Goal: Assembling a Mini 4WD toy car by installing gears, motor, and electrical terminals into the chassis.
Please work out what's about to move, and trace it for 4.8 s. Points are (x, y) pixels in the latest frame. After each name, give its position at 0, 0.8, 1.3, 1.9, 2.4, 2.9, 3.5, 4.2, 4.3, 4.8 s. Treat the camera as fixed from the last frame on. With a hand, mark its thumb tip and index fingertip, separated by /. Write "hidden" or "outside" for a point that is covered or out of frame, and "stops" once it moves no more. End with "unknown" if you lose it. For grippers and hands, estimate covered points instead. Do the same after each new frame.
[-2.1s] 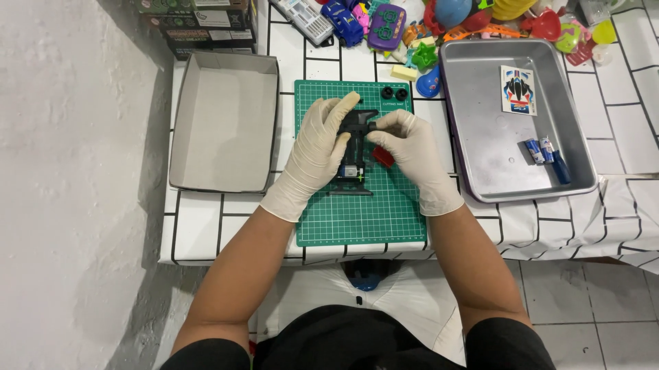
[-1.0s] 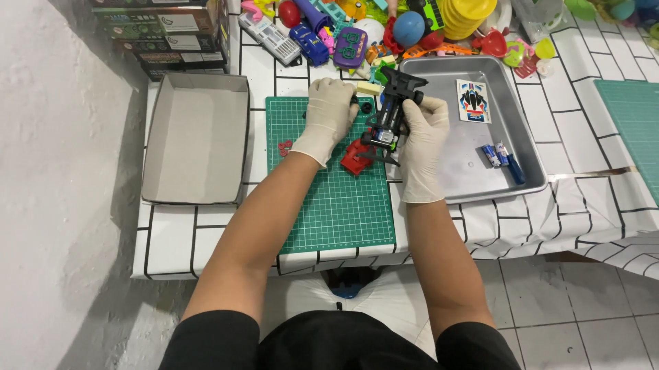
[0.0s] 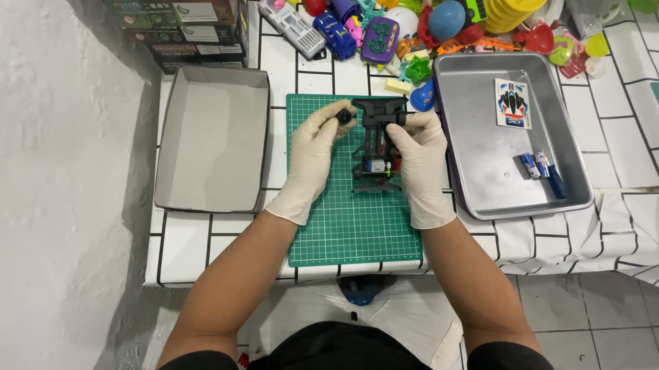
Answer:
small black wheel: (344, 116) (350, 118) (349, 119) (352, 121) (352, 121) (360, 117) (358, 118) (355, 124) stops
left hand: (342, 120)/(347, 102) (351, 122)/(349, 107) (353, 123)/(350, 109) (354, 125)/(350, 112) (355, 125)/(350, 113) (375, 142)/(373, 134) (371, 140)/(372, 135) (362, 130)/(358, 114) (362, 129)/(360, 118) (359, 124)/(360, 120)
right hand: (387, 124)/(405, 120) (386, 125)/(405, 121) (386, 125)/(403, 122) (384, 128)/(403, 125) (382, 128)/(401, 126) (389, 123)/(405, 119) (382, 124)/(414, 110) (385, 128)/(404, 116) (385, 128)/(402, 118) (377, 130)/(393, 124)

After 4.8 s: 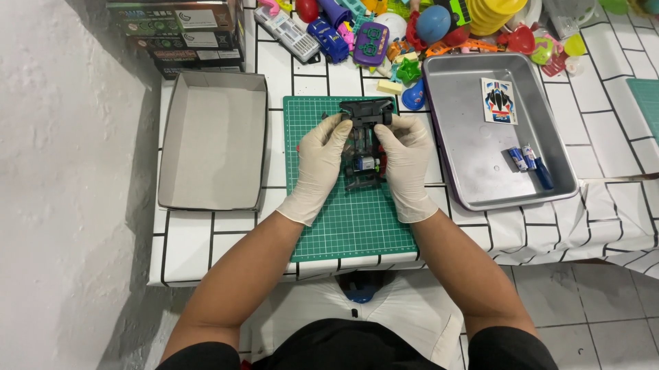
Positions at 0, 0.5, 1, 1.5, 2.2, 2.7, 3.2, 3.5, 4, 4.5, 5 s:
left hand: (354, 119)/(355, 116) (372, 130)/(369, 125) (370, 130)/(365, 128) (364, 132)/(359, 129) (366, 133)/(362, 131) (359, 130)/(356, 130) (364, 132)/(360, 129) (357, 129)/(352, 113) (354, 124)/(353, 110) (348, 122)/(348, 107) (360, 128)/(361, 123)
right hand: (372, 125)/(386, 119) (376, 124)/(405, 108) (375, 124)/(398, 106) (390, 119)/(389, 112) (392, 123)/(388, 118) (404, 112)/(383, 125) (389, 121)/(388, 118) (390, 121)/(389, 122) (387, 122)/(385, 118) stops

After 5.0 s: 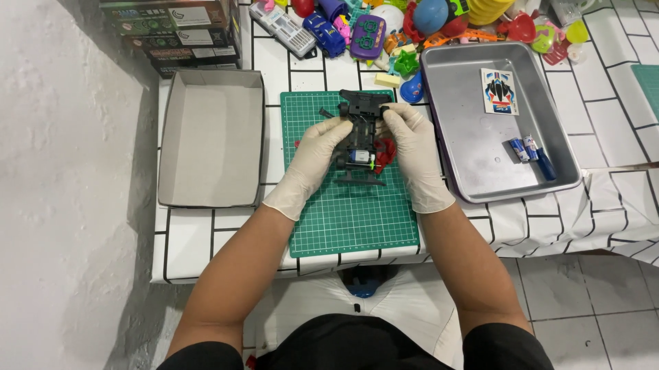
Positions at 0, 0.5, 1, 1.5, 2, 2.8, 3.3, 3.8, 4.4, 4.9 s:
black toy car chassis: (361, 137) (359, 141) (358, 144) (338, 123) (327, 113) (323, 114) (323, 114) (325, 118) stops
small black wheel: (344, 109) (348, 112) (347, 114) (317, 97) (302, 91) (292, 95) (292, 96) (296, 97) (303, 95) (303, 95)
small black wheel: hidden hidden hidden (388, 101) (380, 109) (356, 132) (356, 132) (352, 140) stops
left hand: (357, 122)/(358, 117) (361, 129)/(360, 126) (363, 132)/(359, 128) (336, 110)/(334, 109) (313, 96)/(331, 96) (310, 97)/(328, 98) (312, 97)/(323, 98) (324, 96)/(329, 99) (330, 95)/(340, 107) (328, 96)/(338, 107)
right hand: (383, 112)/(380, 108) (367, 132)/(373, 99) (369, 129)/(369, 104) (390, 102)/(390, 88) (385, 113)/(371, 94) (359, 138)/(358, 119) (358, 138)/(357, 120) (353, 145)/(353, 129) (353, 138)/(360, 128) (358, 130)/(358, 127)

